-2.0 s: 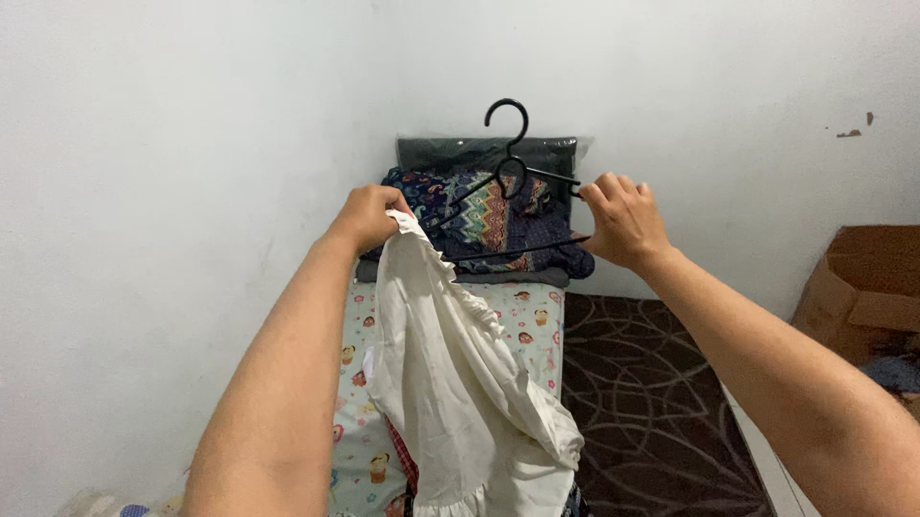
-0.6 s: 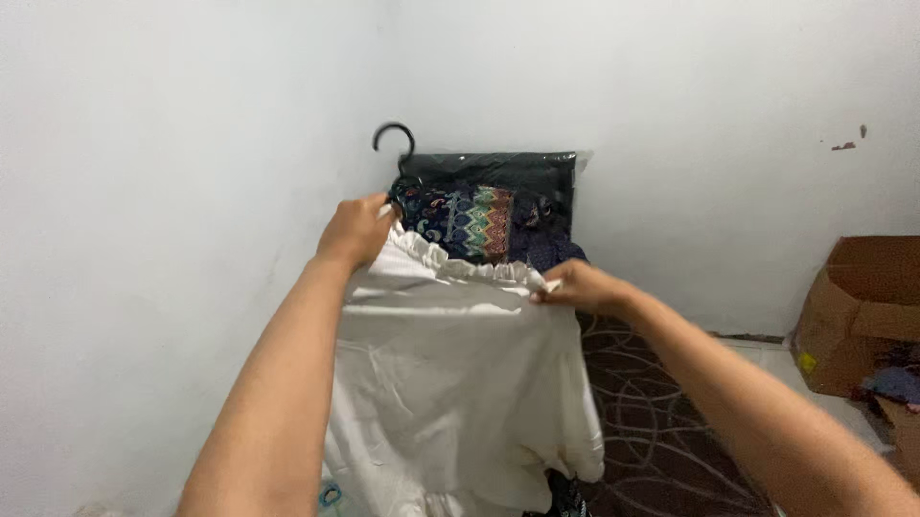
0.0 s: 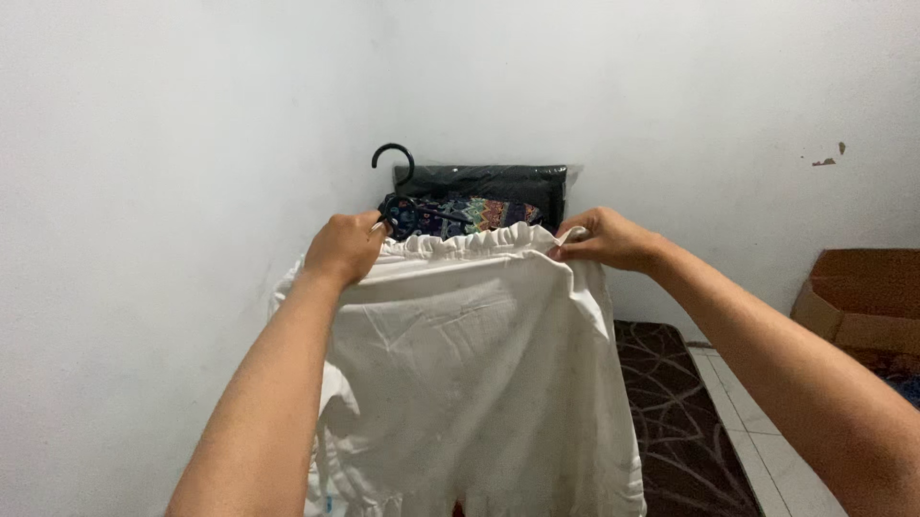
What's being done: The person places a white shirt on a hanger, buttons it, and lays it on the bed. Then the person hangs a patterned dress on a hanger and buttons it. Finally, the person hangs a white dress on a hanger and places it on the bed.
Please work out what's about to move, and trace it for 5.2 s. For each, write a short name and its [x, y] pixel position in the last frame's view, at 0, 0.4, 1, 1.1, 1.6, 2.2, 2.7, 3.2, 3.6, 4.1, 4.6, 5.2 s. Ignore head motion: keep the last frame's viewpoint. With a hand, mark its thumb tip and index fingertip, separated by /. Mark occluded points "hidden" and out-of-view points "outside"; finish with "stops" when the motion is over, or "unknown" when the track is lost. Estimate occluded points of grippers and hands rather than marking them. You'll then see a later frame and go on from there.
white ruffled blouse: [467, 381] [442, 374] [482, 379] [489, 381] [501, 384] [478, 402] [447, 365] [463, 383] [445, 380] [420, 380] [372, 419] outside
black plastic hanger: [400, 244] [421, 255] [460, 241] [474, 247] [499, 236] [447, 234] [429, 227] [409, 229] [399, 230] [376, 207] [290, 235] [196, 374]
left hand: [383, 224]/[378, 229] [398, 228]/[392, 230] [443, 231]/[436, 231] [440, 228]/[433, 234] [425, 207]/[410, 224] [475, 212]/[479, 220] [431, 218]/[451, 201] [405, 207]/[432, 199] [385, 201]/[420, 183] [291, 259]/[289, 242] [145, 296]/[165, 285] outside
right hand: [550, 260]/[549, 259] [554, 221]/[550, 220] [476, 218]/[486, 215] [487, 225]/[498, 226] [507, 210]/[511, 221] [452, 245]/[448, 246] [475, 230]/[460, 212] [525, 174]/[509, 191] [512, 208]/[514, 209] [480, 205]/[475, 204] [411, 205]/[398, 207] [394, 277]/[382, 289]

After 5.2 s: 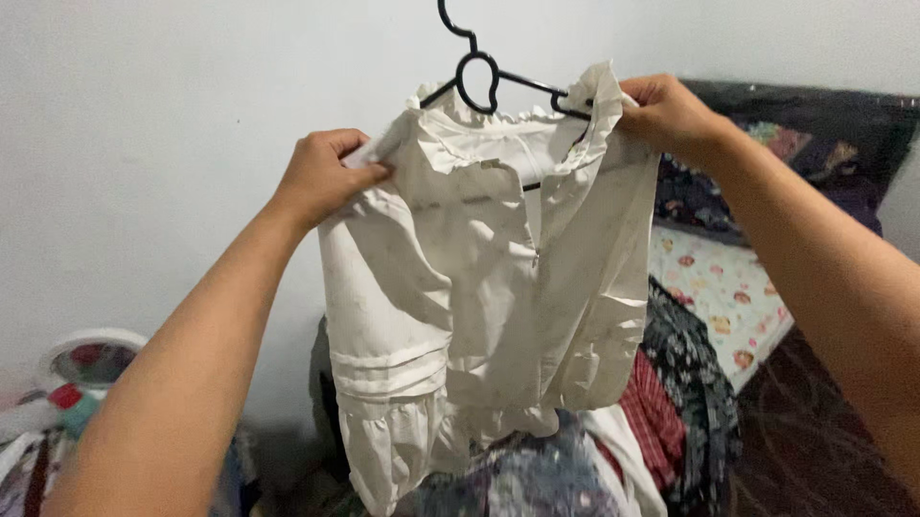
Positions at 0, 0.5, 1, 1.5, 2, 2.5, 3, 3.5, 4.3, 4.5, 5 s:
white ruffled blouse: [489, 280] [510, 382] [456, 410] [451, 399] [447, 402] [472, 453] [474, 459] [478, 464] [478, 487] [486, 406] [486, 406]
black plastic hanger: [477, 118] [460, 133] [443, 309] [440, 326] [446, 339] stops
left hand: [385, 170]/[377, 164] [366, 194]/[362, 191] [374, 325]/[376, 331] [386, 336]/[388, 338] [418, 367]/[412, 356] [479, 421]/[477, 406] [480, 424]/[479, 406] [477, 421]/[476, 404] [480, 430]/[479, 412] [473, 413]/[474, 398] [445, 309]/[437, 290]
right hand: [597, 105]/[585, 117] [593, 129]/[593, 142] [498, 308]/[516, 302] [479, 324]/[496, 323] [477, 350]/[479, 334] [479, 407]/[473, 402] [477, 408]/[474, 401] [475, 399]/[473, 396] [459, 345]/[457, 341] [464, 349]/[457, 338] [471, 306]/[468, 289]

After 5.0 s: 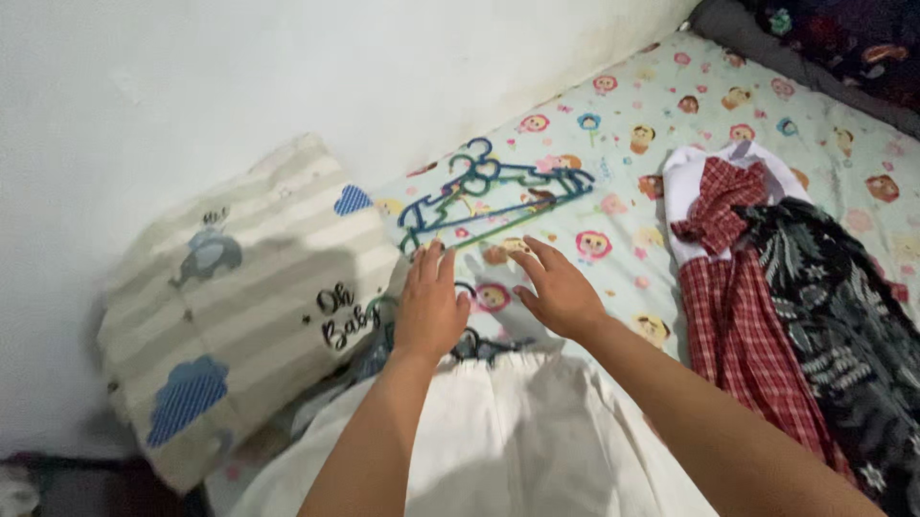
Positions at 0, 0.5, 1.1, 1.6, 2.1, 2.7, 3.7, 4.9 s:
blue plastic hanger with heart: [492, 190] [492, 190] [498, 198] [546, 179] [583, 191] [602, 216] outside outside
left hand: [464, 299]/[450, 253] [453, 252]/[440, 214] [456, 247]/[439, 202] [480, 220]/[469, 194] [504, 254]/[483, 208] [506, 272]/[503, 194] [899, 419]/outside [753, 313]/[720, 291]
right hand: [520, 293]/[515, 254] [520, 236]/[514, 203] [517, 237]/[520, 228] [571, 234]/[572, 223] [638, 262]/[654, 202] [686, 283]/[715, 204] outside outside

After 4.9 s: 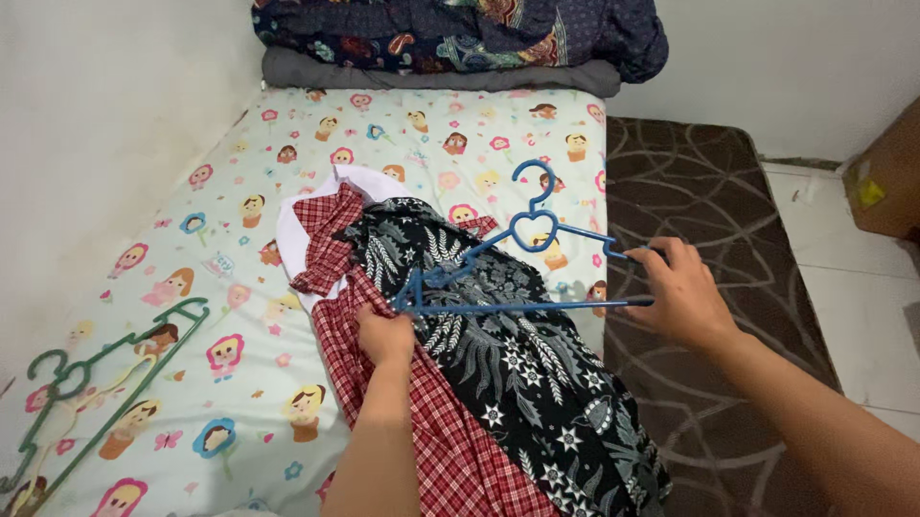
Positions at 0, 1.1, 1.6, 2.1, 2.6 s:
blue plastic hanger with heart: [529, 261] [512, 236] [467, 231] [528, 185] [627, 90]
black floral patterned garment: [510, 359] [513, 363] [545, 386] [544, 378] [563, 364]
left hand: [405, 310]/[374, 307] [425, 297]/[422, 290] [575, 350]/[577, 342] [454, 335]/[446, 277] [533, 224]/[516, 212]
right hand: [628, 312]/[632, 252] [578, 311]/[607, 260] [527, 312]/[542, 293] [582, 286]/[570, 289] [715, 250]/[703, 267]

